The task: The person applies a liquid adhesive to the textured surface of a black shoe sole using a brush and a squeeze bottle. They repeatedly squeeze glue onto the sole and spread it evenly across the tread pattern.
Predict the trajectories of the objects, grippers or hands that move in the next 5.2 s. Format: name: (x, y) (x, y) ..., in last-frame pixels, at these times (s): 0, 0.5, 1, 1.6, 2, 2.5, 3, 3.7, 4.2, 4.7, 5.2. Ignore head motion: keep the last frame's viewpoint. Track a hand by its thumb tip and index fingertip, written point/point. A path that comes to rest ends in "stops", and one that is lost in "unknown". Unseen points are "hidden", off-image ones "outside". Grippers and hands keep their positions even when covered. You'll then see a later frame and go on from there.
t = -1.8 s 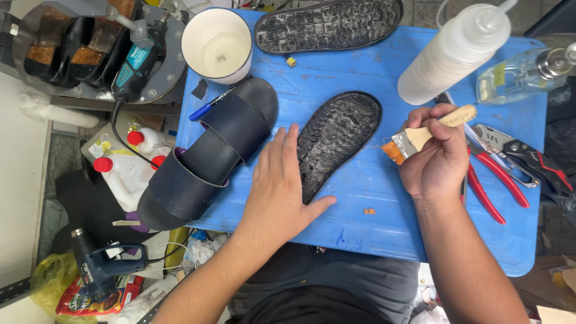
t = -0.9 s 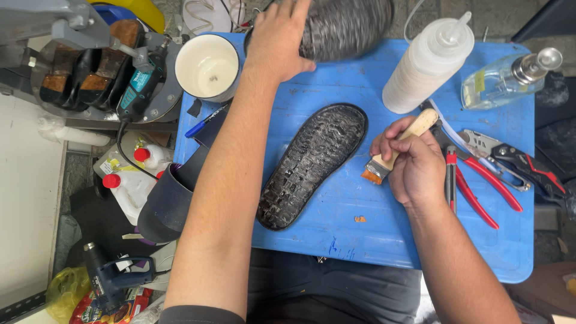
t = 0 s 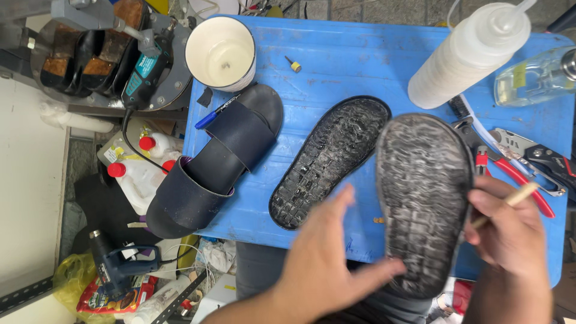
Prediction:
black shoe sole: (328, 158) (333, 155) (326, 177) (330, 177) (325, 176) stops
black shoe sole: (423, 202) (386, 200) stops
wooden-handled brush: (500, 207) (515, 201) (468, 174) (372, 155) (353, 161) (352, 167) (370, 152) (365, 146) (366, 145) (366, 141) (374, 147)
left hand: (394, 264)/(336, 183) (338, 202)/(286, 135) (325, 217)/(287, 153) (330, 230)/(289, 167) stops
right hand: (479, 193)/(474, 181) (482, 179)/(480, 175) (478, 148)/(463, 145) (371, 157)/(365, 140) (357, 172)/(343, 144) (350, 171)/(340, 149) (361, 153)/(352, 139) (361, 149)/(349, 137) (356, 148)/(347, 140) (362, 145)/(350, 134) (370, 149)/(362, 134)

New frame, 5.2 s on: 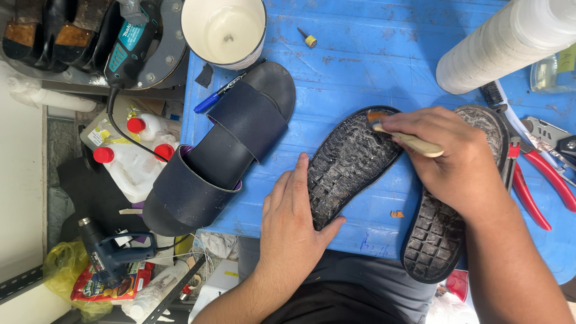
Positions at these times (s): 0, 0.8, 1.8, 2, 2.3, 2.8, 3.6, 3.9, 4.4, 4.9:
black shoe sole: (344, 164) (344, 164) (345, 168) (344, 169) (344, 168) (344, 168) (357, 139) stops
wooden-handled brush: (404, 137) (397, 133) (373, 153) (374, 157) (379, 154) (379, 149) (481, 116) (480, 115) (466, 113) (466, 111)
left hand: (343, 224)/(298, 155) (343, 223)/(299, 156) (340, 225)/(300, 154) (340, 224)/(300, 155) (339, 224)/(301, 155) (339, 227)/(300, 158) (320, 193)/(299, 159) (322, 190)/(299, 162) (316, 198)/(295, 156) (319, 208)/(275, 144)
right hand: (398, 139)/(392, 122) (391, 137)/(381, 122) (366, 160)/(351, 149) (365, 162)/(350, 151) (368, 155)/(355, 148) (374, 152)/(364, 142) (489, 124)/(481, 123) (486, 126)/(482, 121) (480, 124)/(477, 121) (484, 121)/(478, 114)

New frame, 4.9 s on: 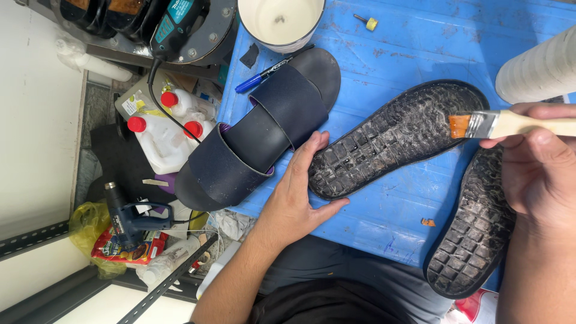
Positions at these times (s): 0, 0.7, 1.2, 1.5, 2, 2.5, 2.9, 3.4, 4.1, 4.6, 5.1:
black shoe sole: (396, 137) (396, 143) (399, 142) (412, 82) (484, 1) outside stops
black shoe sole: (477, 209) (477, 209) (477, 209) (477, 209) (477, 209) (477, 209) (470, 209) (385, 146) (386, 148) (392, 151) (393, 150)
wooden-handled brush: (522, 125) (528, 145) outside outside outside outside outside (553, 148) outside outside (564, 120)
white squeeze bottle: (540, 67) (540, 67) (540, 67) (540, 67) (540, 67) (540, 67) (540, 67) (540, 67) outside (570, 67) (560, 64)
left hand: (347, 204)/(316, 132) (360, 199)/(337, 130) (369, 199)/(334, 124) (365, 153)/(338, 54) (419, 35)/outside (439, 11)/outside (496, 169)/(472, 132) (390, 100)/(399, 48) (401, 66)/(417, 30) (398, 89)/(427, 31) (400, 89)/(428, 33)
right hand: (541, 138)/(535, 130) (507, 139)/(511, 128) (562, 137)/outside outside outside outside outside outside/(575, 125) outside (564, 96)/outside (537, 89)/outside

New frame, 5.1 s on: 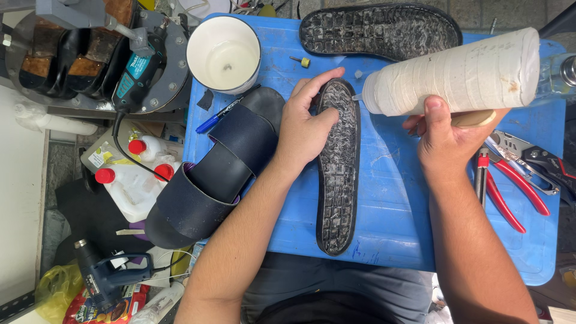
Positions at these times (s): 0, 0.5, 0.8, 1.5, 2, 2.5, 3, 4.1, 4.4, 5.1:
black shoe sole: (338, 166) (337, 166) (338, 166) (337, 165) (335, 163) (332, 161) (333, 160) (328, 159) (329, 161) (334, 184)
wooden-handled brush: (464, 120) (465, 120) (467, 121) (470, 128) (462, 139) (460, 149) (455, 161) (451, 212) (450, 192) (422, 143)
white squeeze bottle: (452, 77) (450, 79) (449, 84) (445, 95) (438, 104) (433, 115) (425, 131) (471, 179) (485, 144) (454, 72)
left hand: (333, 115)/(342, 70) (333, 115)/(341, 71) (333, 115)/(342, 72) (333, 113)/(341, 71) (327, 112)/(334, 70) (324, 109)/(330, 68) (324, 110)/(329, 68) (319, 107)/(321, 68) (323, 106)/(323, 71) (338, 126)/(331, 94)
right hand: (435, 99)/(485, 81) (434, 100)/(487, 79) (435, 100)/(488, 79) (431, 110)/(481, 88) (419, 121)/(473, 95) (416, 140)/(470, 101) (402, 158)/(447, 110) (484, 200)/(457, 172) (534, 167)/(466, 140) (462, 95)/(403, 95)

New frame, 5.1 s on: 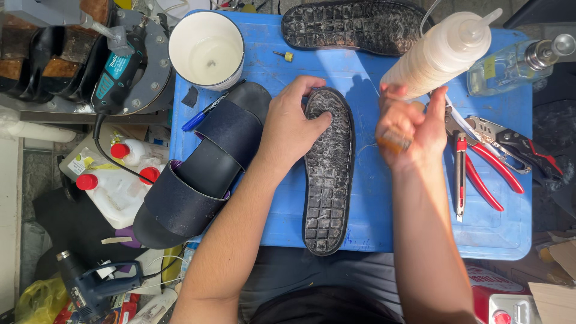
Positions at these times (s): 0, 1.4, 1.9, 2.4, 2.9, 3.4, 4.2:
black shoe sole: (328, 171) (333, 168) (335, 168) (336, 167) (335, 166) (335, 165) (335, 161)
wooden-handled brush: (409, 128) (391, 122) (390, 127) (394, 130) (399, 140) (403, 149) (398, 165)
right hand: (444, 79)/(389, 82) (379, 116)/(395, 127) (378, 119)/(396, 131) (379, 123)/(395, 132) (381, 133)/(398, 142) (382, 141)/(397, 150) (380, 155)/(401, 165)

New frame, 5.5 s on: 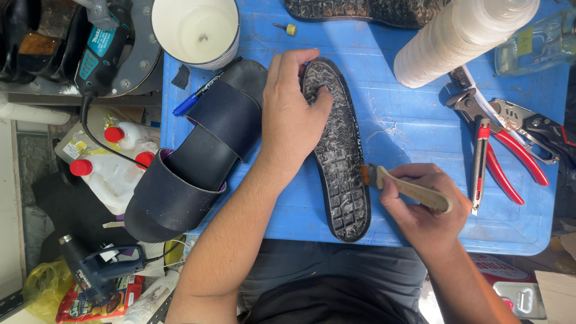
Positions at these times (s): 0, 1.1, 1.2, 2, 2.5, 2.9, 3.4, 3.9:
black shoe sole: (339, 151) (341, 142) (341, 143) (365, 198) (366, 171) (364, 168) stops
wooden-handled brush: (405, 187) (442, 201) (464, 193) (443, 200) (374, 188) (370, 183) (360, 178) (350, 179)
left hand: (325, 88)/(315, 54) (320, 84)/(307, 51) (321, 83)/(307, 50) (326, 223)/(305, 138) (339, 219)/(289, 143) (338, 217)/(288, 141) stops
right hand: (384, 178)/(408, 189) (418, 186)/(446, 194) (444, 180)/(470, 190) (428, 200)/(439, 193) (369, 190)/(368, 174) (362, 184)/(360, 169) (351, 179)/(347, 168) (341, 181)/(338, 167)

